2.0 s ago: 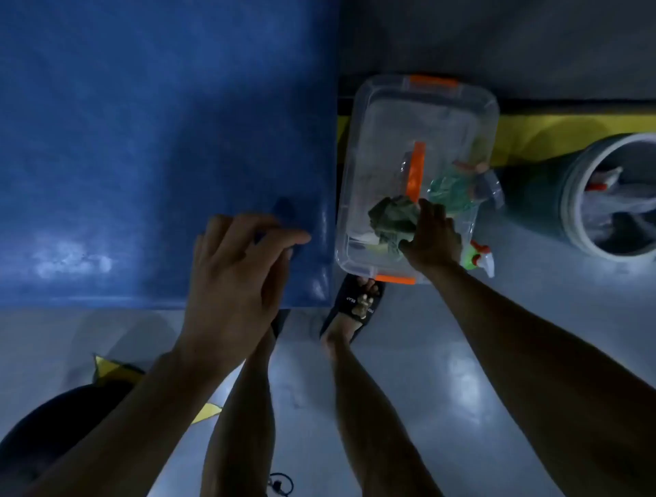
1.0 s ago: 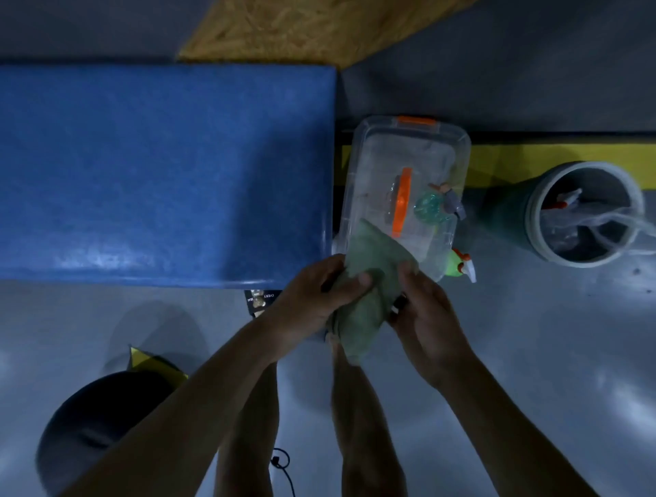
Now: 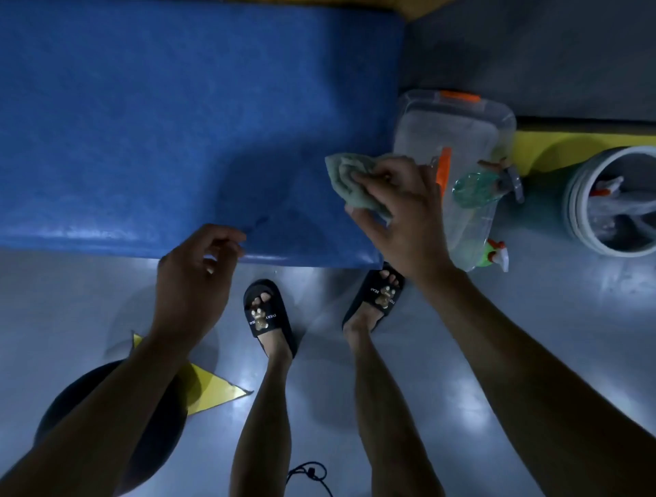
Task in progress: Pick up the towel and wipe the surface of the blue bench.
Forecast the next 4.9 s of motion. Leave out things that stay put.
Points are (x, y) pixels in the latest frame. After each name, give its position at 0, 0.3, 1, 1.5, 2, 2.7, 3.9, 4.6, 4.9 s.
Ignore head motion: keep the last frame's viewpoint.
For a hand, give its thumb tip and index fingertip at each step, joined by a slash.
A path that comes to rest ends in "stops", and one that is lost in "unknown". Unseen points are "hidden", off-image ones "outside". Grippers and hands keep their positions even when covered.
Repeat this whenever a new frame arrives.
light green towel: (361, 182) (347, 177) (337, 258) (339, 172) (383, 180) (345, 219) (248, 226) (268, 209) (312, 176)
left hand: (233, 245)/(243, 238) (192, 220)/(201, 196) (197, 213)/(200, 181) (197, 215)/(200, 182) (196, 215)/(201, 182) (173, 217)/(178, 177) (145, 204)/(142, 161) stops
right hand: (354, 200)/(359, 179) (347, 201)/(343, 159) (346, 277)/(316, 245) (333, 202)/(350, 164) (381, 192)/(406, 166) (322, 233)/(350, 207) (229, 251)/(237, 211) (276, 240)/(253, 197) (280, 183)/(306, 153)

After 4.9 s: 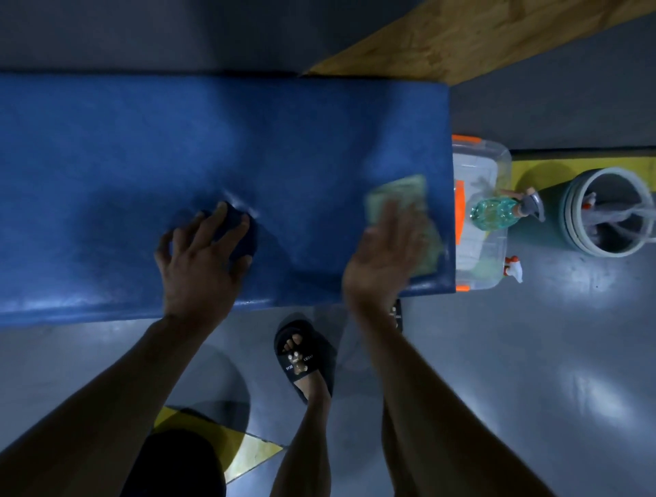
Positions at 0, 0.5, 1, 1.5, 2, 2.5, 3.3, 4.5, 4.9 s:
light green towel: (404, 217) (417, 185) (423, 145) (430, 101) (425, 93) (444, 87) (288, 108) (189, 94) (279, 104)
left hand: (244, 258)/(240, 219) (245, 257)/(240, 216) (246, 256)/(234, 188) (250, 257)/(238, 169) (249, 256)/(236, 168) (250, 257)/(236, 169) (248, 257)/(233, 169) (141, 228)/(120, 143) (142, 226)/(120, 143)
right hand: (374, 226)/(394, 198) (393, 201)/(413, 172) (399, 165)/(414, 134) (416, 119)/(431, 91) (426, 112)/(436, 85) (442, 96)/(462, 80) (296, 121)/(290, 89) (182, 116)/(176, 84) (254, 113)/(275, 91)

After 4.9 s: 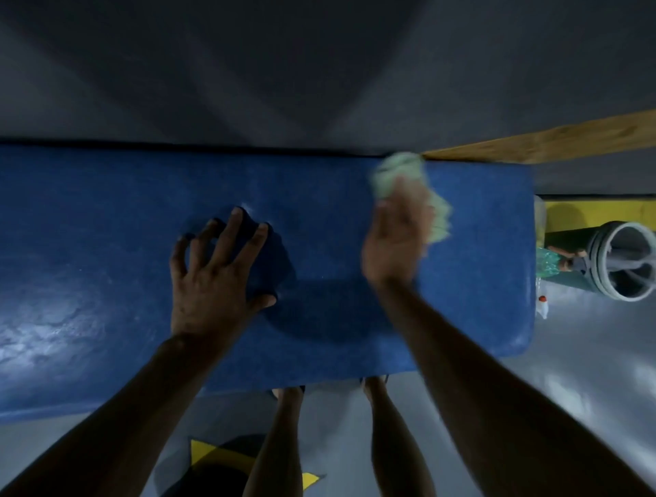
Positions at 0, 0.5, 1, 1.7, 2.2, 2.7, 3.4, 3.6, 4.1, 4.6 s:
light green towel: (408, 193) (432, 209) (458, 226) (351, 285) (455, 306) (501, 303) (334, 351) (458, 318) (268, 360) (211, 358)
left hand: (273, 304)/(260, 226) (272, 301)/(259, 226) (271, 299)/(260, 226) (278, 300)/(265, 228) (267, 366)/(258, 310) (271, 360)/(259, 306) (268, 358)/(258, 308) (267, 361)/(258, 310) (150, 361)/(151, 314) (111, 353)/(105, 307)
right hand: (386, 200)/(400, 178) (406, 222)/(429, 199) (441, 240)/(454, 219) (336, 318)/(342, 281) (431, 320)/(448, 296) (490, 329)/(506, 303) (333, 382)/(314, 340) (458, 336)/(468, 299) (282, 391)/(254, 354) (184, 393)/(186, 353)

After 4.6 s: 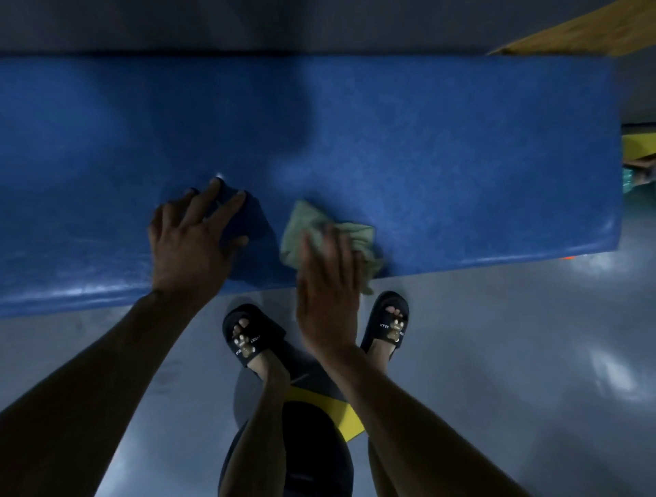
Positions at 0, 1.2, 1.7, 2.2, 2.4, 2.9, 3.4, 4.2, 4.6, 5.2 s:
light green towel: (326, 240) (340, 177) (467, 147) (451, 117) (402, 116) (456, 84) (425, 64) (444, 71) (235, 71) (147, 72)
left hand: (240, 238)/(235, 194) (241, 238)/(236, 195) (242, 233)/(235, 192) (248, 227)/(231, 148) (249, 225)/(233, 150) (249, 226)/(233, 151) (249, 227)/(233, 151) (249, 226)/(233, 151) (240, 222)/(225, 148) (109, 209)/(90, 153)
right hand: (304, 273)/(306, 234) (323, 199)/(337, 168) (443, 157)/(466, 132) (443, 138)/(451, 106) (385, 114)/(400, 97) (433, 96)/(455, 69) (428, 74)/(422, 46) (438, 86)/(442, 57) (237, 92)/(223, 62) (118, 82)/(125, 53)

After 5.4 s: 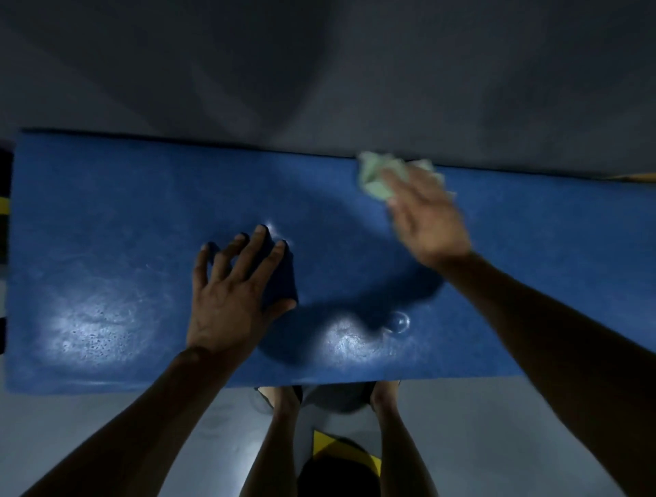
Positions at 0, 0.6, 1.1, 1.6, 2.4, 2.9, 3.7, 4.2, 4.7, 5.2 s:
light green towel: (398, 180) (373, 202) (304, 229) (309, 250) (487, 295) (409, 330) (320, 325) (375, 339) (349, 331) (317, 297)
left hand: (289, 298)/(275, 243) (289, 298)/(275, 243) (288, 294)/(275, 245) (287, 296)/(275, 249) (295, 299)/(280, 245) (250, 351)/(249, 305) (169, 382)/(172, 331) (102, 365)/(111, 317) (79, 336)/(95, 294) (86, 336)/(99, 290)
right hand: (396, 197)/(391, 166) (376, 224)/(369, 194) (308, 258)/(296, 224) (298, 288)/(296, 249) (477, 325)/(489, 291) (424, 364)/(412, 327) (301, 350)/(316, 314) (345, 353)/(376, 327) (330, 357)/(354, 324) (311, 334)/(323, 291)

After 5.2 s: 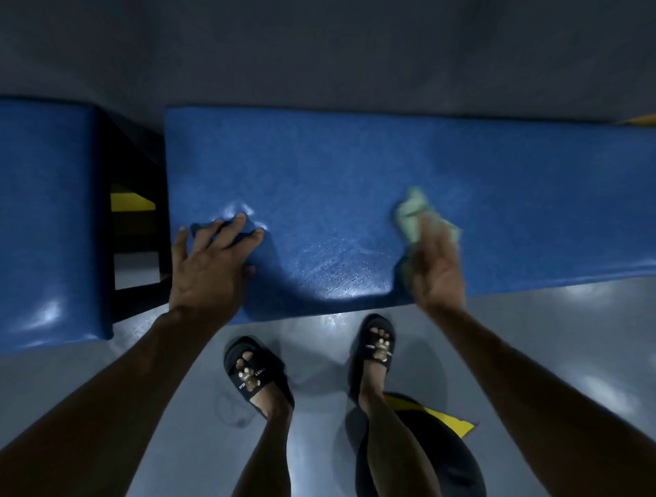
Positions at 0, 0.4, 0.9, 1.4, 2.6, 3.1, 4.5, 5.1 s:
light green towel: (422, 225) (321, 231) (383, 180) (424, 143) (419, 127) (374, 124) (208, 130) (165, 273)
left hand: (249, 269)/(257, 230) (248, 272)/(256, 231) (262, 263)/(256, 173) (258, 268)/(252, 170) (262, 259)/(250, 162) (244, 261)/(231, 179) (188, 236)/(173, 192) (94, 263)/(110, 229)
right hand: (421, 256)/(426, 220) (328, 263)/(315, 228) (363, 206)/(378, 178) (405, 158)/(419, 136) (409, 140)/(411, 125) (375, 139)/(371, 117) (212, 148)/(196, 129) (183, 277)/(173, 282)

